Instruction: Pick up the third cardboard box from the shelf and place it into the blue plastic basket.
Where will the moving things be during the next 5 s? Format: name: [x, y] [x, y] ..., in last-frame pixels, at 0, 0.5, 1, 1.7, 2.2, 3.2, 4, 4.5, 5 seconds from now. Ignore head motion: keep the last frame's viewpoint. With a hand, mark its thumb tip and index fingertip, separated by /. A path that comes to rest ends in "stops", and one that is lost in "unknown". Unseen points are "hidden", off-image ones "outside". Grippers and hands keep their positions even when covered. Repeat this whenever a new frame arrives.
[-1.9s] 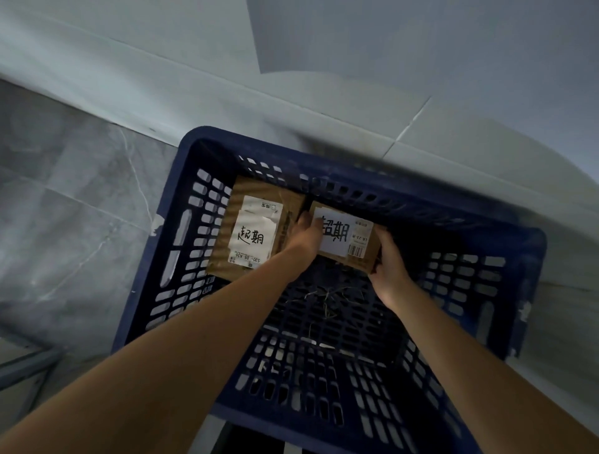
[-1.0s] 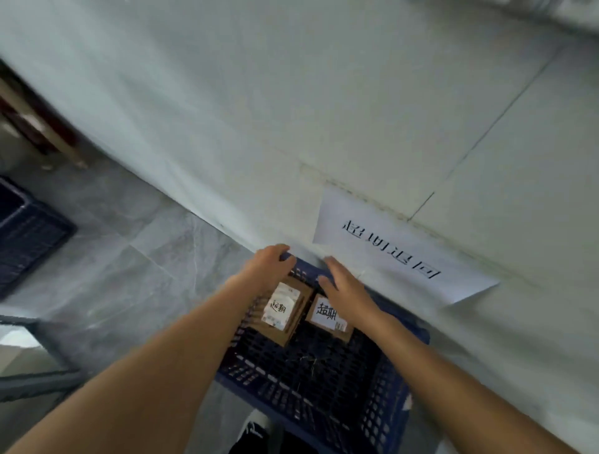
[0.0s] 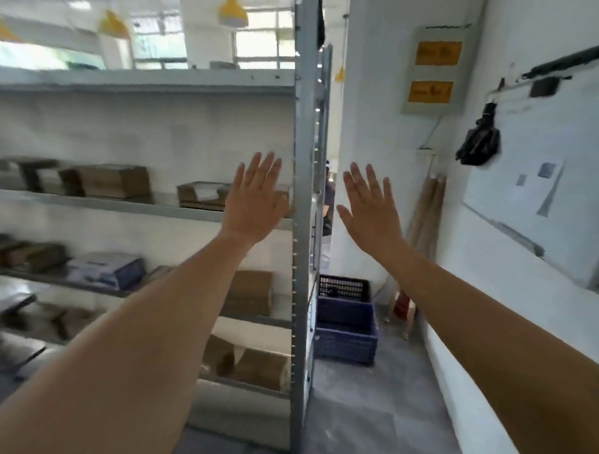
left hand: [285, 191]/[276, 160] [130, 182]/[109, 152] [56, 176]/[33, 148] outside outside outside outside outside outside
right hand: [339, 206]/[349, 174] [207, 173]/[213, 145] [128, 167]/[133, 142] [42, 157]/[44, 137] outside outside outside outside outside

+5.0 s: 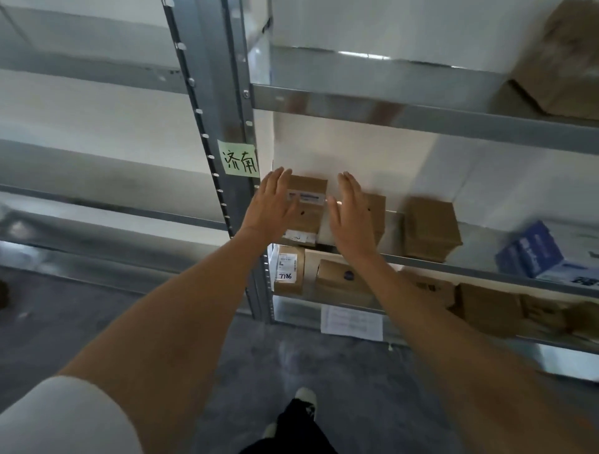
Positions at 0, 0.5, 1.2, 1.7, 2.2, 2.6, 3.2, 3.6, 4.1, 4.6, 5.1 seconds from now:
taped brown box with white and blue shipping label: [303, 208] [301, 206] [312, 187] [324, 198] [307, 206] [301, 208] stops
brown box with pink handwritten note: [372, 215] [372, 215] [372, 215] [372, 215] [372, 215] [372, 215] [363, 217] [367, 215] [383, 195] [371, 203] [385, 190]
left hand: [298, 194]/[288, 169] [277, 189]/[280, 207] [284, 168]/[292, 169] [295, 176]/[305, 170] [291, 188]/[289, 186] [289, 196]/[292, 195] [347, 211]/[346, 204] [349, 210]/[358, 219] [357, 187]/[362, 190] [373, 190]/[368, 183] [365, 178]/[358, 185]
right hand: [330, 194]/[340, 175] [321, 202]/[321, 211] [336, 174]/[333, 181] [350, 170]/[352, 179] [317, 207]/[317, 205] [313, 209]/[314, 212] [389, 217]/[388, 222] [375, 223]/[385, 219] [416, 193]/[407, 196] [407, 186]/[412, 192] [405, 191]/[396, 196]

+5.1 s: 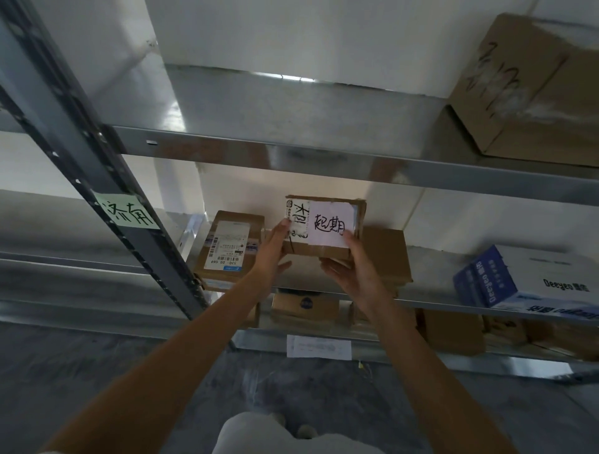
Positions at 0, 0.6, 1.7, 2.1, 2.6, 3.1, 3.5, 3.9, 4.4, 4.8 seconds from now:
brown box with pink handwritten note: [324, 227] [357, 237] outside outside outside outside outside outside outside outside
left hand: [293, 221]/[291, 223] [321, 230]/[328, 221] outside outside outside outside outside outside outside outside
right hand: [341, 235]/[334, 236] [385, 249]/[382, 241] outside outside outside outside outside outside outside outside

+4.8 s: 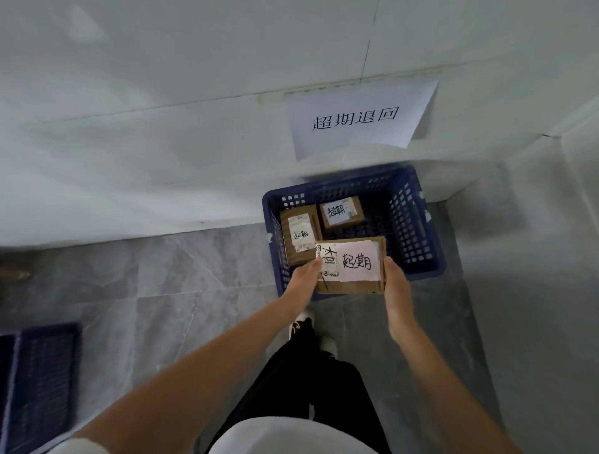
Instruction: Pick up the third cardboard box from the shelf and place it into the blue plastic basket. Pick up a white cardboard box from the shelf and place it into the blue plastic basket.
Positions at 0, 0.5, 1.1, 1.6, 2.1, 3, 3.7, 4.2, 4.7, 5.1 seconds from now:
brown box with pink handwritten note: [350, 265] [356, 238] [346, 240] [344, 237] [345, 222] hidden hidden hidden hidden hidden
left hand: [321, 258]/[328, 268] [336, 232]/[335, 242] [332, 233]/[331, 242] [340, 233]/[328, 229] [294, 203]/[271, 188] unknown
right hand: [386, 258]/[368, 259] [382, 228]/[367, 233] [361, 232]/[347, 237] [353, 228]/[355, 233] [320, 192]/[316, 167] unknown

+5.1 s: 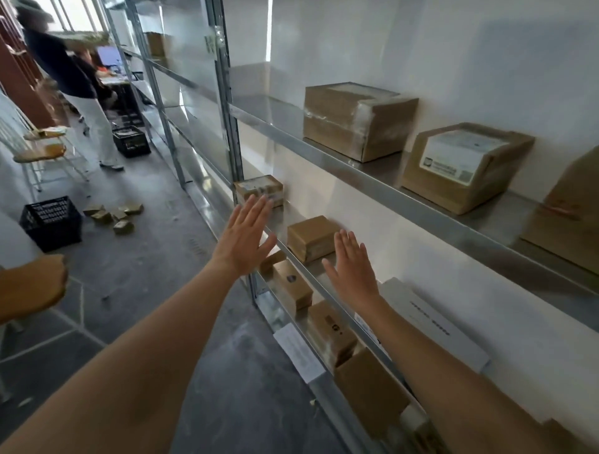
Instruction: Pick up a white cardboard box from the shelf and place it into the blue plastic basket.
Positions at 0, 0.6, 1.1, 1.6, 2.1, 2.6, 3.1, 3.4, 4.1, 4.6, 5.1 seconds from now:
brown box labeled 7786: [313, 238] [313, 238] [314, 242] [315, 242] [308, 227] [297, 225] [301, 214] [305, 221] [305, 233] stops
white and blue Deeyeo box: [426, 330] [426, 330] [426, 330] [426, 330] [426, 330] [426, 330] [426, 330] [426, 330] [426, 330] [410, 333] [402, 321]
left hand: [276, 231]/[269, 199] [291, 209]/[289, 191] [296, 218]/[298, 226] [296, 226]/[300, 233] [294, 204]/[300, 213] [294, 200]/[304, 209] [288, 204]/[296, 208] [296, 203]/[304, 202] [304, 219]/[308, 207] [374, 273]/[376, 273] [367, 260]/[367, 268]
right hand: [325, 256]/[340, 230] [321, 224]/[336, 211] [312, 232]/[336, 242] [311, 235]/[319, 248] [310, 217]/[309, 224] [291, 211]/[319, 223] [299, 217]/[300, 222] [299, 221]/[310, 232] [306, 232]/[320, 244] [441, 316]/[465, 326] [451, 338]/[465, 359]

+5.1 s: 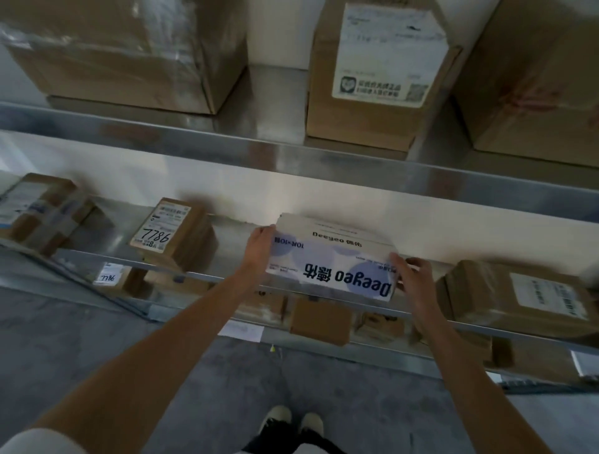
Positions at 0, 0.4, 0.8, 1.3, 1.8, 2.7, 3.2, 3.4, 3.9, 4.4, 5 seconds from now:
white and blue Deeyeo box: [332, 259] [322, 242] [319, 246] [320, 249] [354, 272] [559, 395] outside outside outside outside outside
left hand: [273, 228]/[277, 234] [239, 207]/[261, 216] [255, 216]/[264, 227] [249, 219]/[257, 234] [284, 239]/[289, 227] [520, 331]/[516, 316] outside outside outside outside outside
right hand: [389, 255]/[401, 261] [383, 241]/[387, 239] [373, 245]/[378, 234] [376, 247]/[377, 241] [408, 287]/[414, 275] outside outside outside outside outside outside

